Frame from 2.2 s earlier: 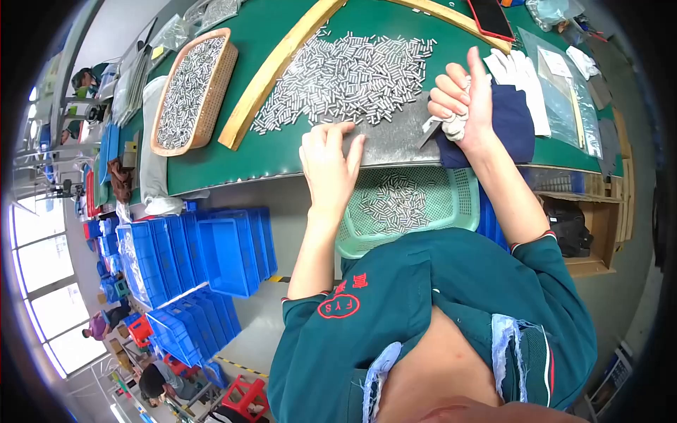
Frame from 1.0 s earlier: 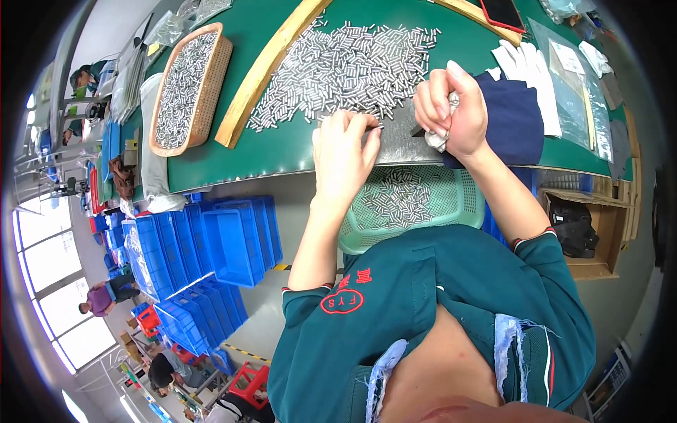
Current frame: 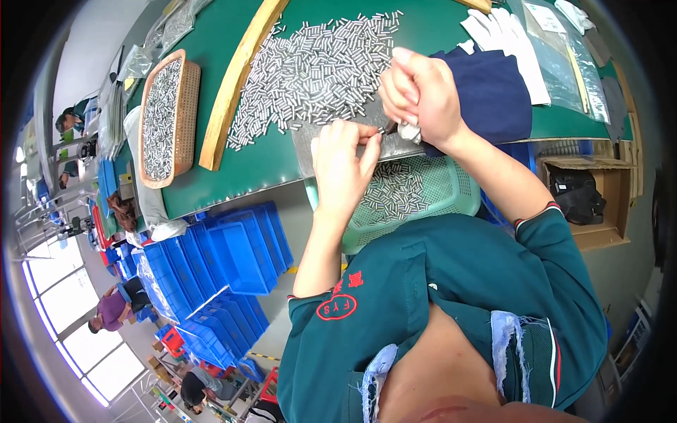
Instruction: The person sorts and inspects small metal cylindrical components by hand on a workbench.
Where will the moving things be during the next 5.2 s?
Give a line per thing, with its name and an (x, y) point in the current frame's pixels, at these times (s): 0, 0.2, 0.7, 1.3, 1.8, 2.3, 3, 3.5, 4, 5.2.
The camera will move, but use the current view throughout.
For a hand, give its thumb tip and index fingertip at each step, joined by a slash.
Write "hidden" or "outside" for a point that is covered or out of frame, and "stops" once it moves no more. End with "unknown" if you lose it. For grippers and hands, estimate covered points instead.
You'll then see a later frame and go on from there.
scraper blade with white cloth-wrapped handle: (409, 128) (411, 125) (413, 123) (413, 129) (401, 140) (409, 124) stops
small metal cylinder: hidden hidden hidden hidden hidden hidden hidden (349, 136) (354, 124) (384, 131)
left hand: (374, 136)/(371, 135) (374, 137)/(371, 134) (377, 136)/(376, 131) (374, 136)/(369, 135) (375, 140)/(369, 138) (376, 140)/(371, 137) (347, 127)/(338, 116) (354, 141)/(347, 130) (351, 131)/(346, 126) (381, 140)/(375, 137)
right hand: (402, 52)/(418, 97) (413, 44)/(425, 92) (418, 46)/(430, 93) (411, 50)/(425, 96) (372, 76)/(395, 118) (413, 42)/(425, 90) (410, 47)/(423, 93) unknown

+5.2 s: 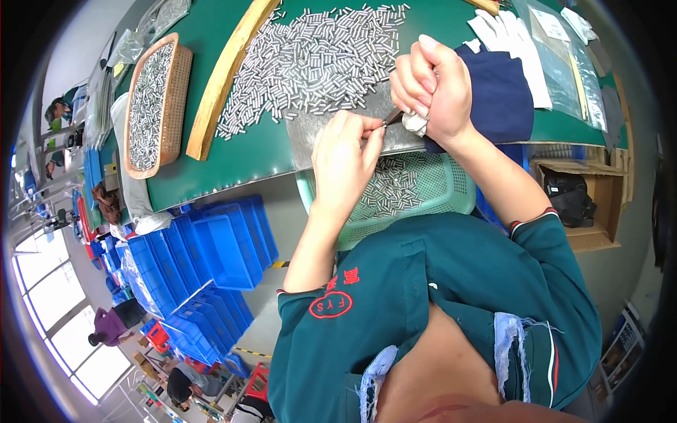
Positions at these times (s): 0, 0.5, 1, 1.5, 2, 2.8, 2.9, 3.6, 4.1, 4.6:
right hand: (429, 38)/(437, 85) (432, 35)/(438, 82) (423, 39)/(437, 86) (422, 39)/(433, 86) (409, 57)/(421, 104) (419, 42)/(430, 90) unknown

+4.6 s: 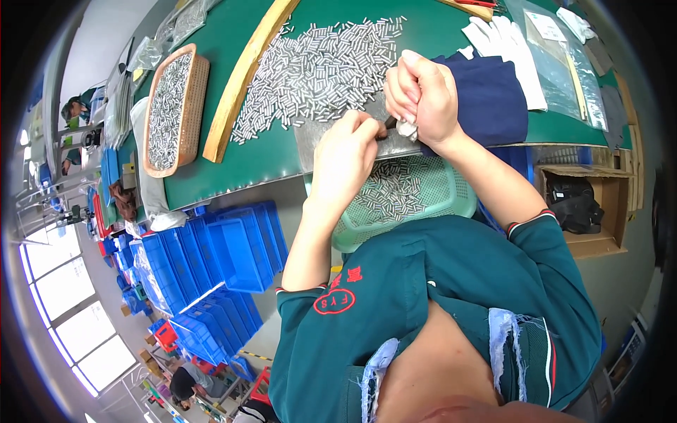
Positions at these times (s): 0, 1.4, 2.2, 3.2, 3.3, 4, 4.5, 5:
scraper blade with white cloth-wrapped handle: (407, 126) (403, 131) hidden (398, 136) (405, 128) (400, 129) (407, 125) (408, 128)
small metal cylinder: hidden hidden (339, 118) (381, 127) (380, 130) (380, 127) (381, 131) (380, 132)
left hand: (375, 138)/(374, 131) (378, 140)/(372, 136) (338, 126)/(333, 122) (376, 137)/(369, 136) stops

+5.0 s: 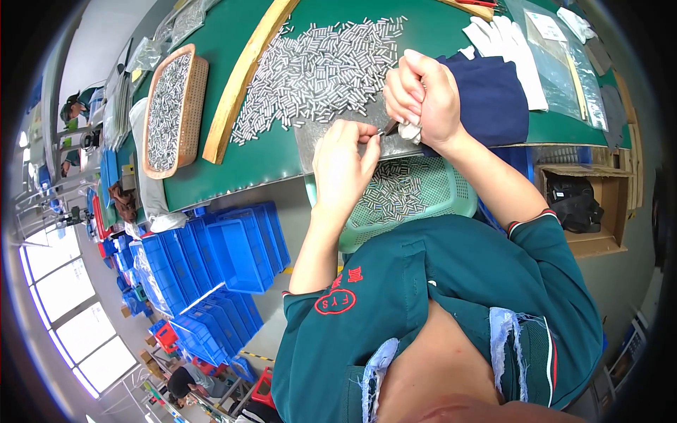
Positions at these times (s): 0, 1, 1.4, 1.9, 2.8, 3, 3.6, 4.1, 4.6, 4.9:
small metal cylinder: hidden hidden (362, 111) (377, 128) (380, 128) (381, 126) (374, 132) (378, 133) stops
left hand: (375, 140)/(369, 135) (379, 148)/(376, 144) (357, 121)/(356, 109) (374, 137)/(367, 133) (374, 134)/(367, 134) (375, 134)/(368, 131) (374, 141)/(370, 135) (374, 141)/(365, 139) stops
right hand: (412, 51)/(424, 95) (404, 56)/(417, 99) (407, 53)/(421, 95) (408, 53)/(422, 96) (417, 48)/(425, 93) (398, 66)/(410, 109) (411, 49)/(423, 94) (403, 55)/(417, 97) (409, 50)/(420, 95) (389, 63)/(404, 102)

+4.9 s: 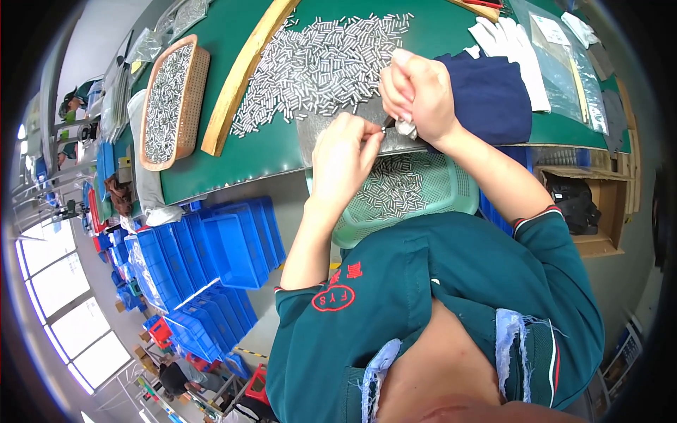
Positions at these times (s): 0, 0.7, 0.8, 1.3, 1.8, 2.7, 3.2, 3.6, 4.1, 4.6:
small metal cylinder: hidden (369, 104) (369, 105) (383, 123) (384, 123) (381, 127) (384, 126) (383, 127) (385, 126) hidden
left hand: (382, 139)/(374, 136) (362, 108)/(360, 102) (364, 109)/(360, 102) (378, 130)/(372, 126) (380, 130)/(374, 128) (376, 134)/(369, 131) (379, 136)/(372, 135) (380, 136)/(371, 135) (380, 135)/(373, 134) (332, 124)/(326, 120)
right hand: (399, 58)/(412, 97) (416, 48)/(424, 91) (420, 48)/(428, 92) (428, 45)/(433, 90) (427, 45)/(432, 90) (420, 49)/(429, 93) (420, 46)/(430, 91) (411, 59)/(423, 102) (412, 68)/(420, 113) (416, 53)/(425, 96)

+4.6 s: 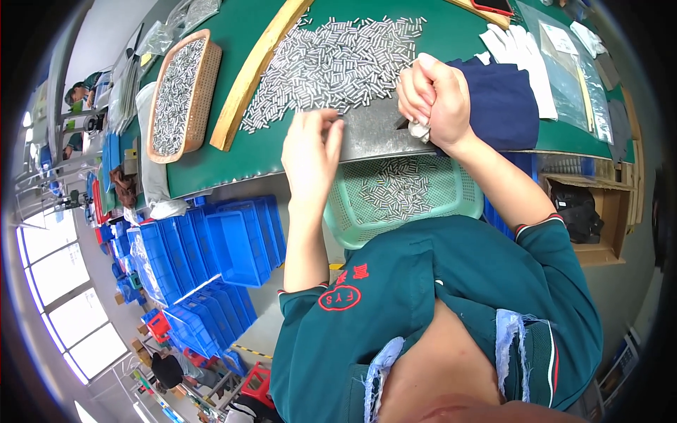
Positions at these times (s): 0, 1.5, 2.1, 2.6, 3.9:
left hand: (340, 125)/(335, 120) (385, 137)/(378, 134) (385, 137)/(386, 132) (383, 138)/(376, 137) (383, 138)/(378, 136)
right hand: (425, 57)/(433, 99) (430, 54)/(434, 99) (437, 49)/(441, 93) (425, 55)/(435, 98) (424, 53)/(434, 94)

